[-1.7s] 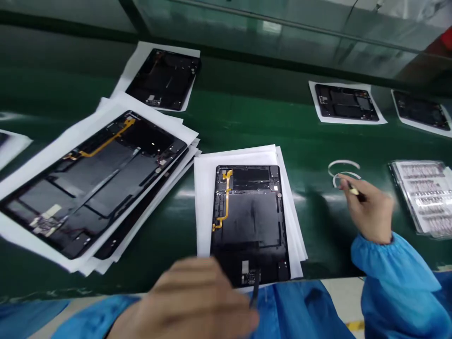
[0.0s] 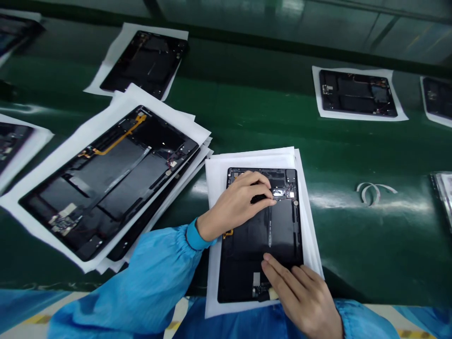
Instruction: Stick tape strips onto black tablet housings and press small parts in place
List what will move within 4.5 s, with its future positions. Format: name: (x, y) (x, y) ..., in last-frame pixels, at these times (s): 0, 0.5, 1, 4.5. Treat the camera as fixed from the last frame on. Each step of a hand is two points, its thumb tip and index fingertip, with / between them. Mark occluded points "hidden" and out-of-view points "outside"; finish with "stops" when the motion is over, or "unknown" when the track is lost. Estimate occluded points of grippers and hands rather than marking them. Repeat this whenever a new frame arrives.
small cream and black pressing tool: (268, 295) (270, 297) (268, 274) (363, 202)
left hand: (275, 200)/(272, 202) (274, 199)/(273, 201) (276, 199)/(280, 185) (269, 291)/(273, 272)
right hand: (281, 283)/(263, 264) (279, 282)/(262, 265) (282, 262)/(265, 244) (339, 196)/(325, 198)

